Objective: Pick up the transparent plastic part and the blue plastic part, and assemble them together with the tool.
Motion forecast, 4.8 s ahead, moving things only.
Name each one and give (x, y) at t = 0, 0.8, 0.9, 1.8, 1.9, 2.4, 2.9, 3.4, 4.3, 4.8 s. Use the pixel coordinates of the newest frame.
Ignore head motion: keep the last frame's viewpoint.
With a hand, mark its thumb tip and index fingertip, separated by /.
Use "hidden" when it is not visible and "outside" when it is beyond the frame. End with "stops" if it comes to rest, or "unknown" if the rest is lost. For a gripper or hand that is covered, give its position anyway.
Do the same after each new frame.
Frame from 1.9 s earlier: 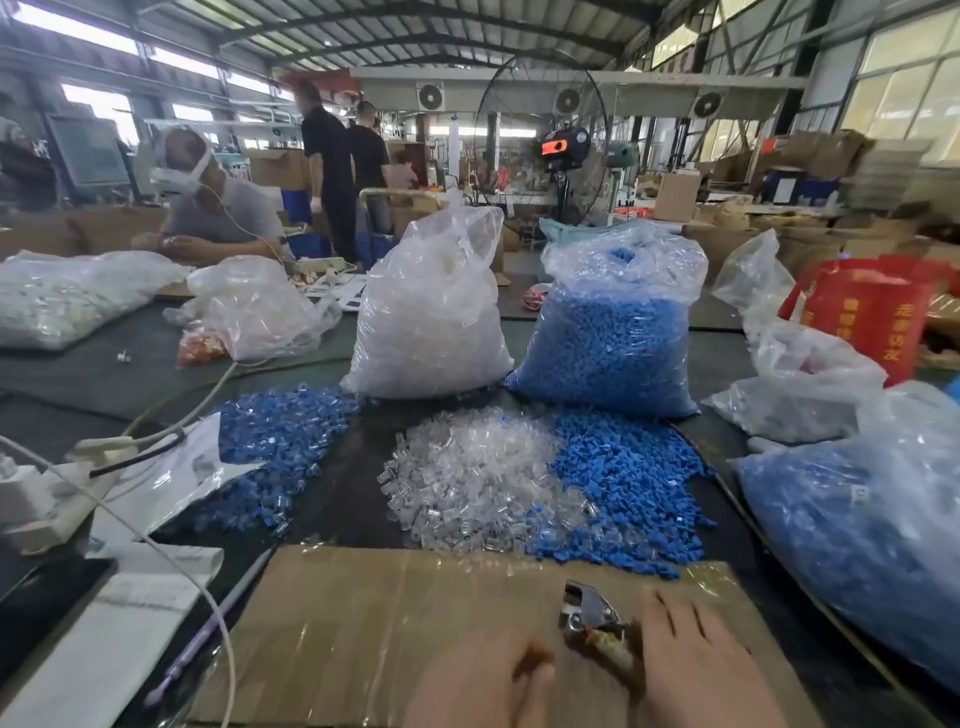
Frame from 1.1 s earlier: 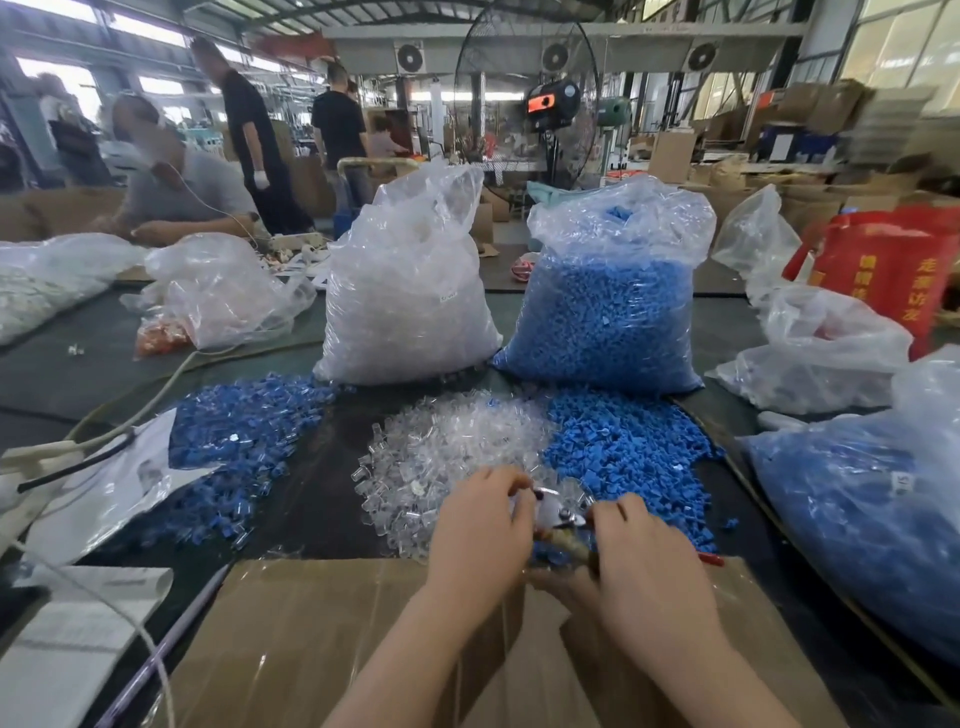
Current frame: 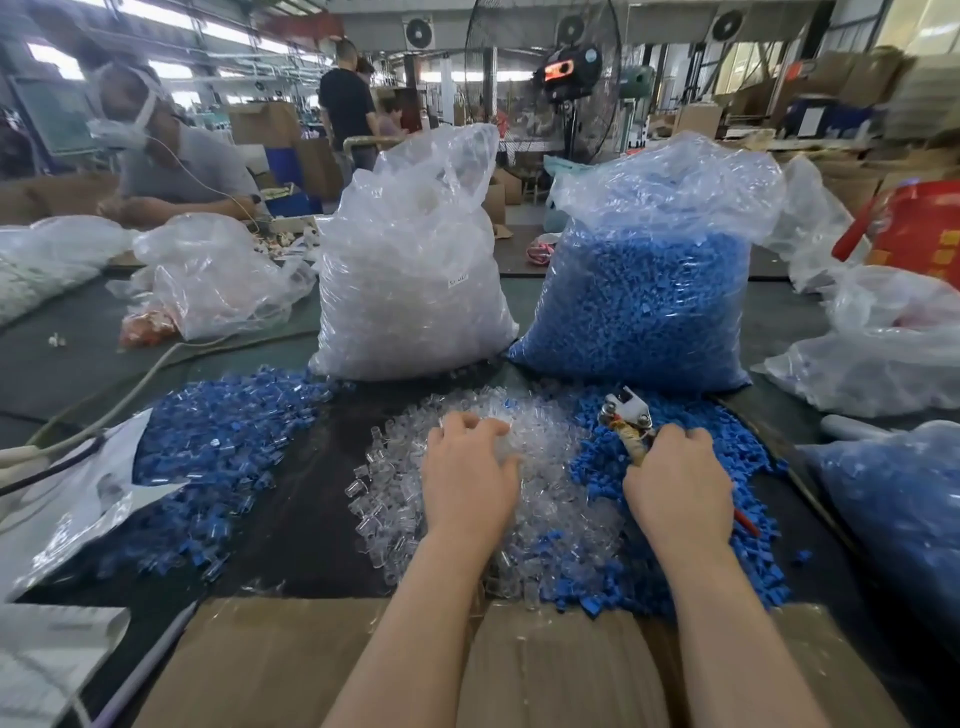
metal pliers with taped handle: (634, 437) (608, 422) (607, 426) (610, 428) (607, 426) (607, 417) (604, 410) (596, 408) (583, 418) (580, 417)
transparent plastic part: hidden hidden hidden hidden hidden (500, 434) (524, 427) (529, 423) (544, 418) (547, 419)
left hand: (513, 444)/(503, 418) (517, 421)/(510, 405) (522, 422)/(514, 404) (520, 435)/(515, 409) (520, 432)/(514, 415) (520, 427)/(527, 415) (548, 434)/(538, 400) (547, 431)/(528, 413) (550, 430)/(545, 411) (554, 427)/(549, 416)
right hand: (646, 461)/(666, 449) (611, 437)/(628, 434) (608, 438)/(627, 437) (605, 441)/(615, 440) (604, 438)/(612, 435) (595, 427)/(598, 422) (579, 419)/(591, 428) (567, 415)/(576, 421) (558, 423)/(570, 425) (558, 427)/(558, 426)

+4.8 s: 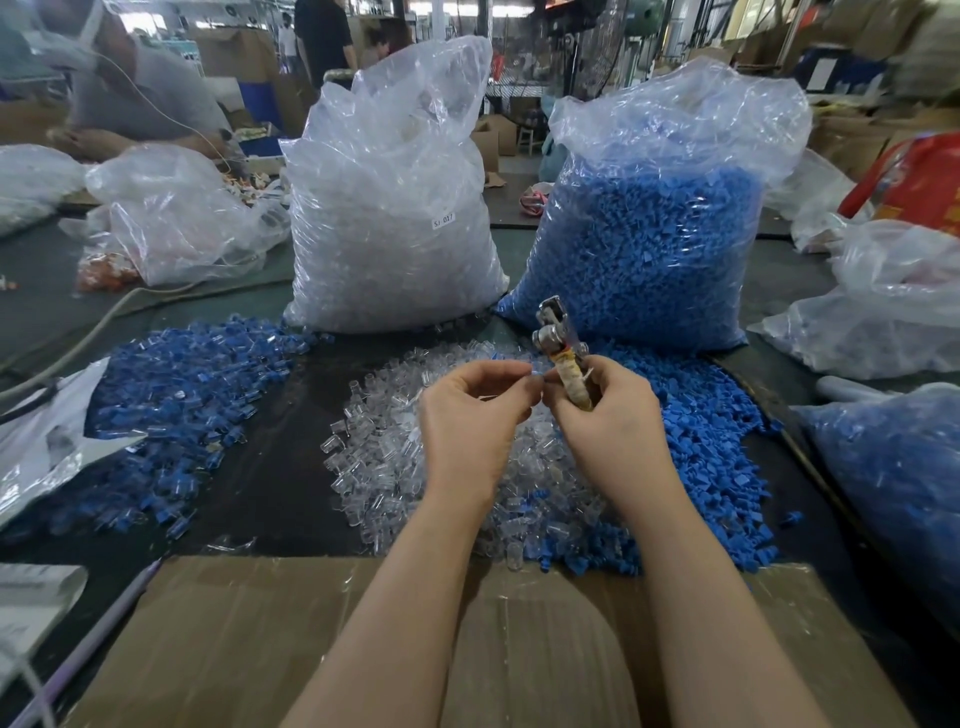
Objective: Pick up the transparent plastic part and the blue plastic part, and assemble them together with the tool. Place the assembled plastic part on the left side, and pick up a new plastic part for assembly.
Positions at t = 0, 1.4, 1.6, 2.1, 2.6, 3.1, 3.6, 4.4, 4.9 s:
metal pliers with taped handle: (569, 371) (575, 364) (575, 371) (567, 394) (564, 396) (561, 398) (572, 392) (546, 395) (580, 376)
transparent plastic part: (533, 374) (526, 369) (511, 362) (509, 356) (507, 354) (506, 354) hidden hidden hidden
blue plastic part: (540, 374) (535, 369) (521, 363) (519, 358) (517, 357) (515, 357) hidden hidden hidden
left hand: (540, 382)/(535, 370) (535, 376)/(522, 362) (525, 371)/(509, 356) (510, 362)/(491, 341) (510, 360)/(489, 339) (510, 364)/(501, 343) (336, 382)/(330, 369) (558, 379)/(551, 402) (528, 382)/(517, 384)
right hand: (544, 382)/(544, 382) (545, 371)/(555, 394) (546, 382)/(558, 397) (539, 415)/(551, 414) (557, 417)/(554, 420) (558, 420)/(552, 422) (564, 411)/(573, 416) (561, 409)/(574, 411) (588, 401)/(594, 392)

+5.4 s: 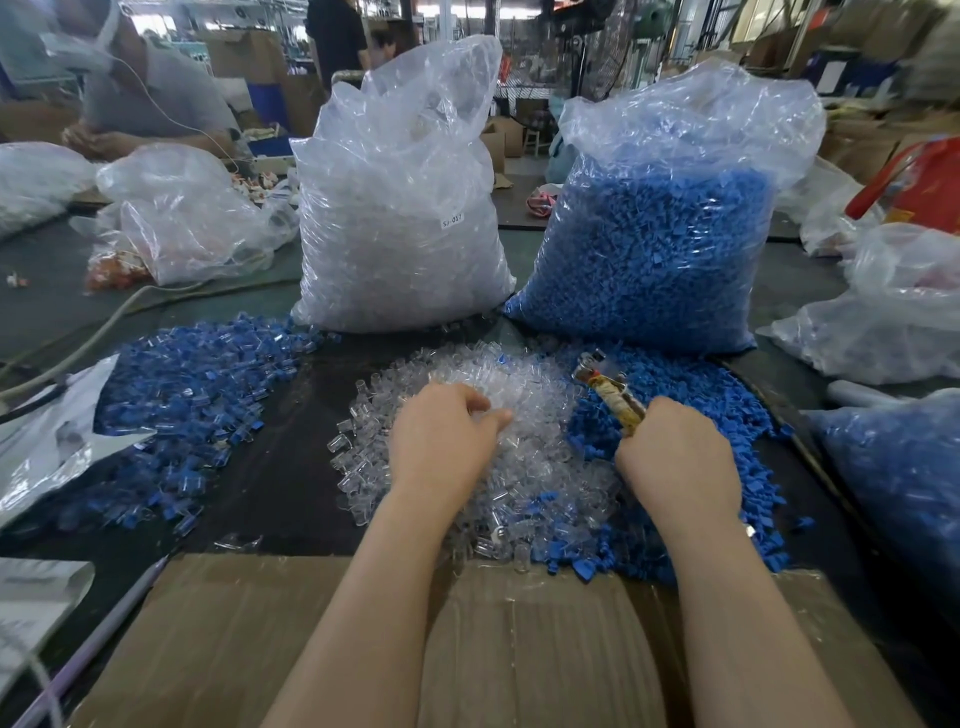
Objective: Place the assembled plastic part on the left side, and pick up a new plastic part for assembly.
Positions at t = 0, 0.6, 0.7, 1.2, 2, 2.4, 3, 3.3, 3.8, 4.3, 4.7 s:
metal pliers with taped handle: (615, 401) (609, 364) (607, 355) (608, 343) (583, 354) (580, 346) (574, 346) (563, 379) (560, 396) (553, 397) (552, 397)
transparent plastic part: hidden (496, 383) (495, 384) (523, 375) (533, 366) (537, 363) (530, 364) (505, 352) (496, 350) stops
blue plastic part: hidden hidden hidden (556, 375) (544, 365) (546, 362) (538, 363) (511, 350) (502, 347) stops
left hand: (508, 400)/(487, 398) (515, 390)/(510, 365) (523, 386)/(515, 363) (526, 391)/(522, 375) (543, 378)/(536, 367) (545, 375)/(539, 363) (529, 374)/(528, 364) (509, 364)/(507, 355) (498, 357)/(497, 348) stops
right hand: (636, 433)/(653, 431) (604, 383)/(616, 387) (591, 376)/(604, 389) (568, 369)/(567, 380) (551, 367)/(559, 387) (554, 371)/(554, 377) (547, 363)/(546, 383) (547, 405)/(567, 417) (545, 429)/(567, 427) (555, 431)/(553, 429) (561, 433)/(558, 437)

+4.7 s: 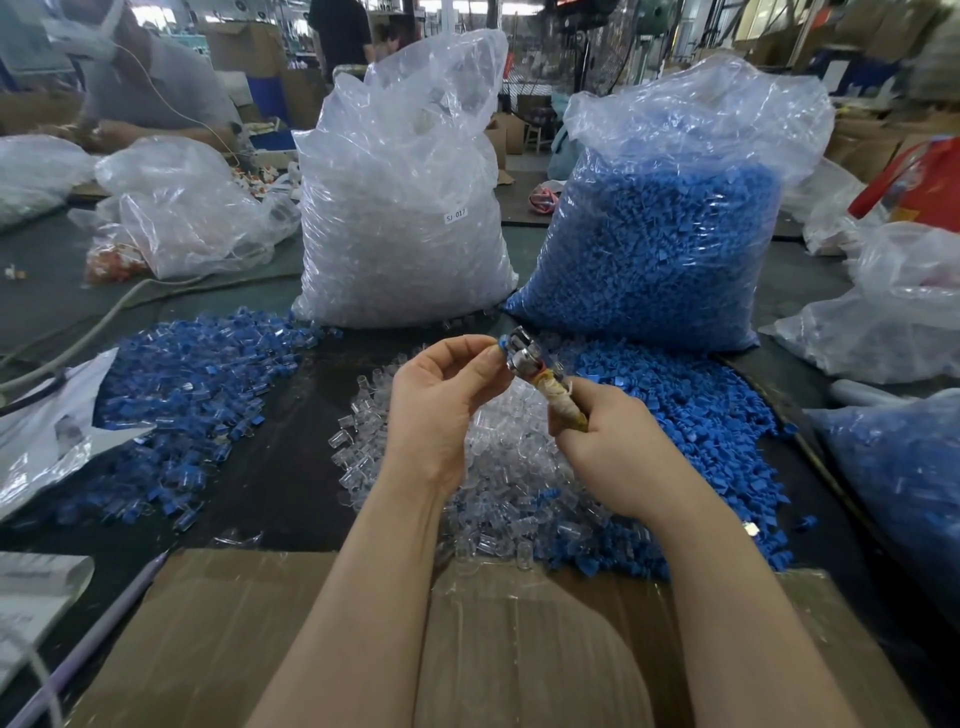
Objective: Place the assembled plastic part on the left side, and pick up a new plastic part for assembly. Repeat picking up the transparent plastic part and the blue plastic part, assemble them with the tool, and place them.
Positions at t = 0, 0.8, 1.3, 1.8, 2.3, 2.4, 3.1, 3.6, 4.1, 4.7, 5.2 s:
metal pliers with taped handle: (555, 392) (617, 402) (616, 409) (619, 403) (603, 350) (598, 348) (588, 356) (611, 349) (636, 342) (611, 345) (604, 344)
transparent plastic part: (498, 345) (365, 390) (296, 414) stops
blue plastic part: (504, 342) (278, 398) (299, 408) stops
transparent plastic part: hidden hidden hidden hidden (500, 368) (515, 371) (540, 374) (553, 367) (534, 358) (551, 355) (553, 353)
left hand: (502, 353)/(500, 345) (284, 413)/(275, 400) (450, 390)/(442, 375) (478, 395)/(473, 390) (525, 391)/(521, 362) (538, 390)/(535, 366) (540, 387)/(554, 348) (558, 383)/(558, 350) (528, 360)/(532, 365) (549, 361)/(554, 354) (552, 365)/(555, 348)
right hand: (564, 429)/(561, 433) (624, 425)/(644, 430) (631, 439)/(651, 440) (631, 426)/(650, 422) (569, 371)/(580, 386) (558, 370)/(567, 383) (551, 382)/(546, 380) (567, 368)/(568, 373) (574, 358)/(581, 364) (573, 355)/(582, 375) (565, 358)/(576, 379)

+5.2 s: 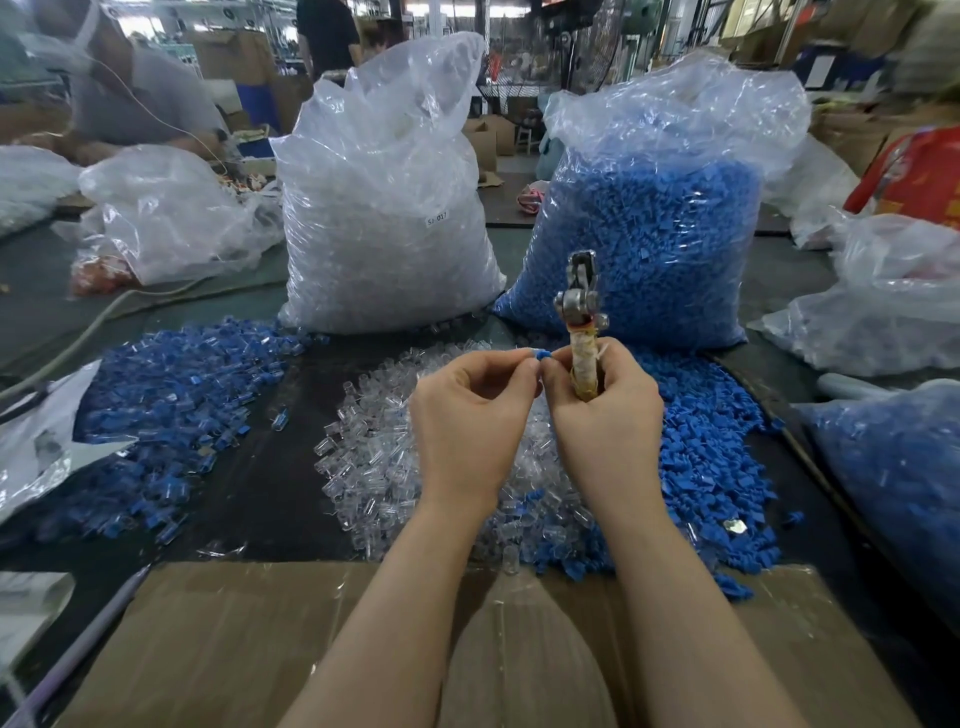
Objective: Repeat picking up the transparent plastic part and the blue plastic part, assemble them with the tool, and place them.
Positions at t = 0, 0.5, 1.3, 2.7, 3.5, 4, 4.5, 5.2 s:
metal pliers with taped handle: (583, 345) (567, 345) (560, 388) (574, 386) (585, 392) (610, 403) (604, 411) (610, 384)
transparent plastic part: (533, 356) (523, 356) (500, 344) (405, 358) (370, 355) hidden hidden hidden
blue plastic part: (542, 354) (531, 356) (506, 339) hidden (376, 351) hidden hidden hidden
left hand: (533, 368)/(535, 351) (526, 364)/(527, 355) (498, 347)/(501, 343) (402, 364)/(404, 357) (377, 358)/(380, 360) (264, 410)/(265, 410) (457, 414)/(451, 382) (485, 368)/(475, 366)
right hand: (545, 360)/(558, 381) (540, 368)/(540, 382) (540, 422)/(555, 421) (575, 413)/(577, 425) (587, 416)/(594, 420) (618, 430)/(637, 430) (617, 432)/(635, 430) (615, 411)/(626, 418)

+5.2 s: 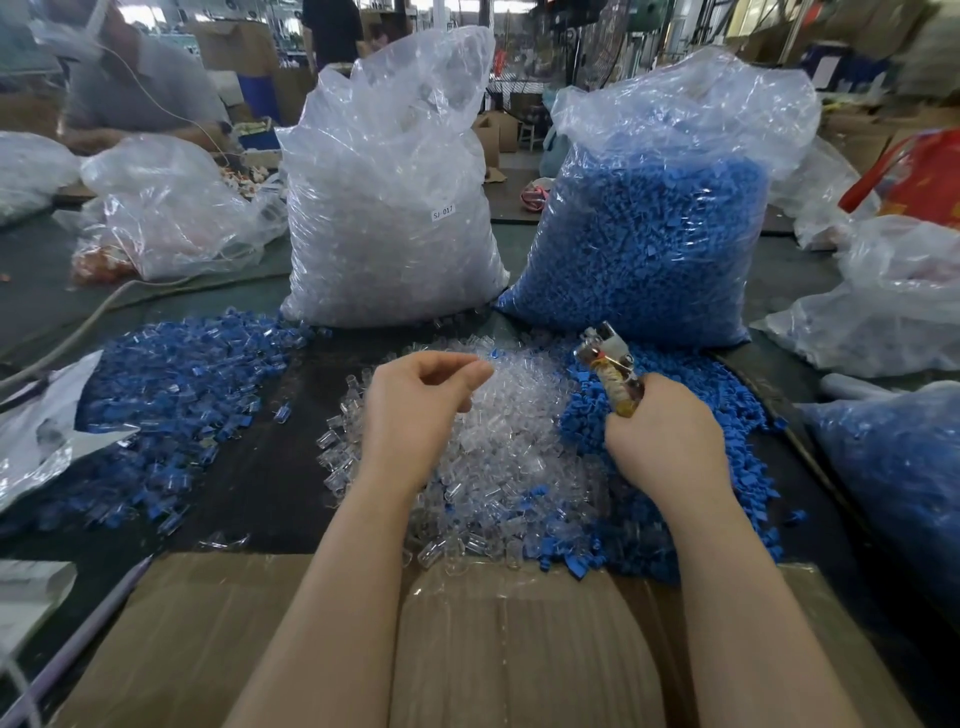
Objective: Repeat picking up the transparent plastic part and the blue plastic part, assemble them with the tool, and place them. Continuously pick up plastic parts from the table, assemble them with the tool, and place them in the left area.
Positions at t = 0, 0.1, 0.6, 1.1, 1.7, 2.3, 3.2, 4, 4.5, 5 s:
metal pliers with taped handle: (615, 381) (609, 376) (600, 356) (580, 353) (592, 349) (585, 352) (566, 388) (583, 350) (565, 386) (557, 390)
transparent plastic part: (487, 362) (494, 365) (523, 359) (541, 366) (537, 369) (543, 357) (512, 346) (536, 356) (505, 344) (505, 342)
blue plastic part: hidden hidden hidden (551, 369) (547, 365) (552, 356) (518, 343) (544, 354) (513, 341) (511, 339)
left hand: (491, 363)/(481, 361) (501, 371)/(494, 360) (525, 375)/(523, 364) (542, 383)/(547, 362) (542, 390)/(541, 365) (552, 367)/(545, 356) (513, 355)/(513, 347) (539, 364)/(538, 355) (505, 352)/(506, 345) (505, 350)/(504, 343)
right hand: (619, 409)/(631, 416) (615, 405)/(622, 413) (585, 383)/(582, 383) (549, 375)/(550, 380) (556, 364)/(561, 371) (559, 360)/(566, 373) (550, 422)/(547, 413) (553, 359)/(563, 383) (537, 413)/(551, 414) (543, 411)/(548, 419)

